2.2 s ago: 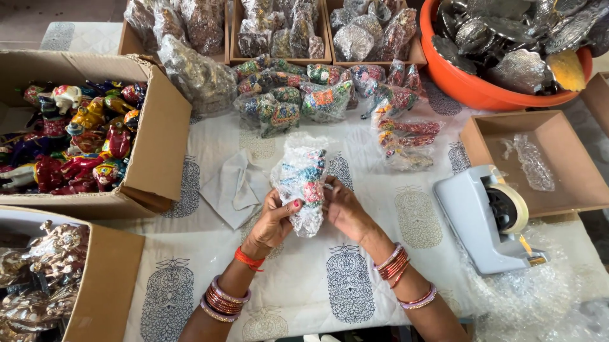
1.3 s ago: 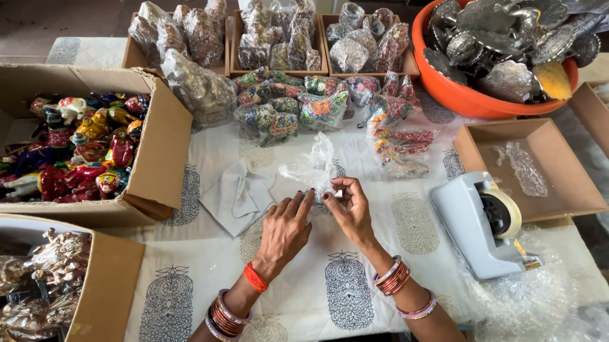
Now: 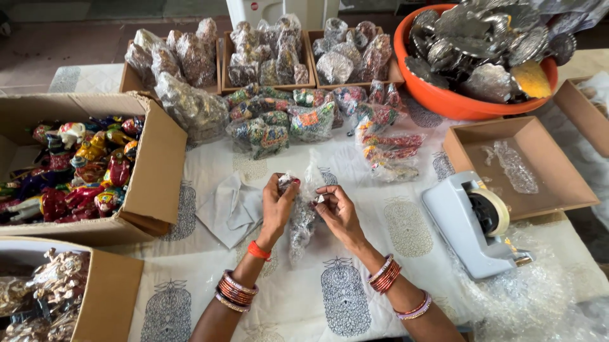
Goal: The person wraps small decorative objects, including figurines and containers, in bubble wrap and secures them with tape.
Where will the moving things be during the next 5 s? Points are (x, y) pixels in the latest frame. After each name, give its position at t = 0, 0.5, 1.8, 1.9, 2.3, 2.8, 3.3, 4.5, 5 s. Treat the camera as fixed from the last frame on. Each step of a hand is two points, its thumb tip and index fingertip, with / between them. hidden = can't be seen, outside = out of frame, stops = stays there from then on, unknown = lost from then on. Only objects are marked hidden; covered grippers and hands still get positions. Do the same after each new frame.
colorful figurine in bubble wrap: (304, 214) (307, 215) (313, 215) (314, 215) (310, 218) (316, 217) (315, 214) (320, 215) (327, 208)
left hand: (296, 183)/(293, 184) (294, 181)/(291, 174) (305, 183)/(304, 181) (306, 183)/(305, 181) (298, 183)/(296, 180) (308, 185)/(310, 187) (297, 182)/(308, 174) (316, 206)/(320, 178) (322, 207)/(331, 188)
right hand: (317, 206)/(317, 192) (328, 200)/(330, 183) (333, 218)/(314, 198) (333, 219)/(314, 197) (335, 207)/(322, 192) (328, 203)/(344, 162) (335, 201)/(336, 194) (340, 191)/(338, 187) (346, 193)/(346, 189)

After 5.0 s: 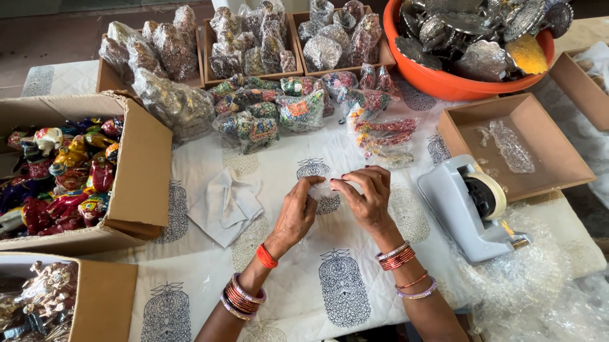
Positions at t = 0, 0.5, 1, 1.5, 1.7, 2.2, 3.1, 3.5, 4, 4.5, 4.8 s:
colorful figurine in bubble wrap: (315, 201) (321, 207) (324, 210) (318, 226) (311, 230) (293, 230) (290, 209) (283, 207) (293, 219) stops
left hand: (310, 200)/(318, 180) (309, 199)/(319, 189) (321, 210)/(317, 189) (308, 228)/(303, 196) (301, 230)/(298, 203) (284, 226)/(281, 200) (288, 221)/(273, 191) (286, 215)/(267, 190) (299, 225)/(280, 196) stops
right hand: (334, 185)/(333, 181) (335, 190)/(332, 184) (343, 193)/(333, 188) (337, 205)/(323, 194) (342, 195)/(338, 174) (327, 225)/(310, 203) (312, 225)/(293, 213) (304, 234)/(287, 223) (316, 217)/(308, 205) (289, 228)/(296, 210) (299, 221)/(292, 206)

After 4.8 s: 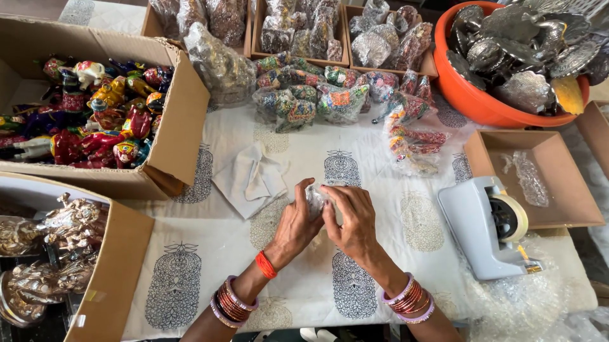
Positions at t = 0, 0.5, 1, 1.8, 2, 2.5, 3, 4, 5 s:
colorful figurine in bubble wrap: (315, 201) (317, 199) (315, 200) (321, 202) (323, 202) (331, 220) (319, 198) (310, 191) (326, 191)
left hand: (325, 211)/(310, 178) (327, 208)/(308, 177) (325, 210)/(307, 178) (325, 214)/(320, 178) (325, 215)/(322, 177) (328, 228)/(328, 201) (316, 204)/(314, 178) (302, 191)/(297, 173) (319, 204)/(305, 171)
right hand: (328, 204)/(325, 187) (312, 203)/(330, 188) (327, 200)/(328, 191) (338, 193)/(335, 185) (346, 192)/(341, 179) (342, 210)/(330, 191) (338, 198)/(334, 190) (324, 214)/(319, 199) (336, 203)/(338, 187)

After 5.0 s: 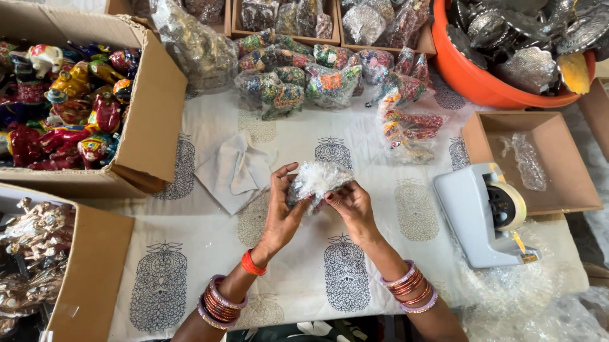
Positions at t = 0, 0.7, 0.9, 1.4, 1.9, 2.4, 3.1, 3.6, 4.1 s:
colorful figurine in bubble wrap: (318, 184) (338, 186) (339, 183) (336, 155) (335, 160) (334, 165) stops
left hand: (310, 199)/(296, 164) (327, 215)/(296, 151) (340, 205)/(338, 158) (346, 166)/(320, 148) (355, 183)/(315, 145) (347, 178)/(328, 147) (327, 164)/(306, 138) (326, 161)/(303, 136) (336, 168)/(311, 138)
right hand: (329, 196)/(331, 178) (346, 196)/(361, 154) (345, 197)/(366, 148) (393, 171)/(387, 158) (368, 179)/(371, 163) (362, 175)/(361, 166) (355, 183)/(355, 177) (368, 182)/(368, 174) (368, 183)/(372, 178)

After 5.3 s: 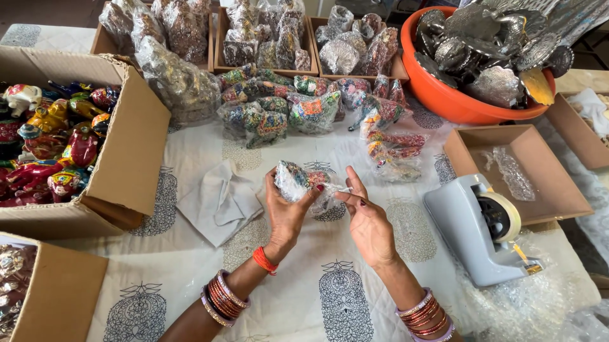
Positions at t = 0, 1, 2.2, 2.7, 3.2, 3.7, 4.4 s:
colorful figurine in bubble wrap: (304, 186) (315, 194) (330, 206) (323, 195) (327, 202) (327, 199) (329, 227)
left hand: (320, 188)/(288, 169) (333, 196)/(304, 174) (342, 217)/(315, 182) (330, 205)/(304, 170) (315, 199)/(300, 164) (329, 212)/(324, 186) (337, 214)/(332, 201)
right hand: (363, 207)/(340, 199) (350, 201)/(344, 190) (354, 193)/(349, 184) (336, 206)/(347, 178) (337, 211)/(353, 173) (341, 207)/(350, 179) (341, 204)/(340, 189)

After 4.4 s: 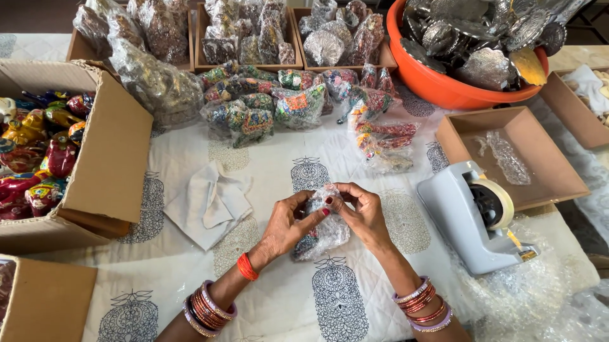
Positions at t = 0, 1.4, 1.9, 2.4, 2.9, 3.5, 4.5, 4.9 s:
colorful figurine in bubble wrap: (319, 226) (297, 235) (292, 231) (286, 222) (295, 207) (287, 201) (298, 203) (314, 209)
left hand: (325, 213)/(320, 200) (300, 205)/(298, 190) (294, 199)/(288, 181) (299, 199)/(286, 174) (300, 199)/(290, 173) (285, 188)/(281, 169) (300, 200)/(280, 165) (321, 219)/(303, 187)
right hand: (329, 202)/(328, 187) (310, 223)/(304, 211) (311, 226)/(299, 211) (309, 229)/(304, 210) (337, 208)/(325, 197) (332, 208)/(327, 197) (332, 206)/(327, 197) (328, 215)/(329, 189)

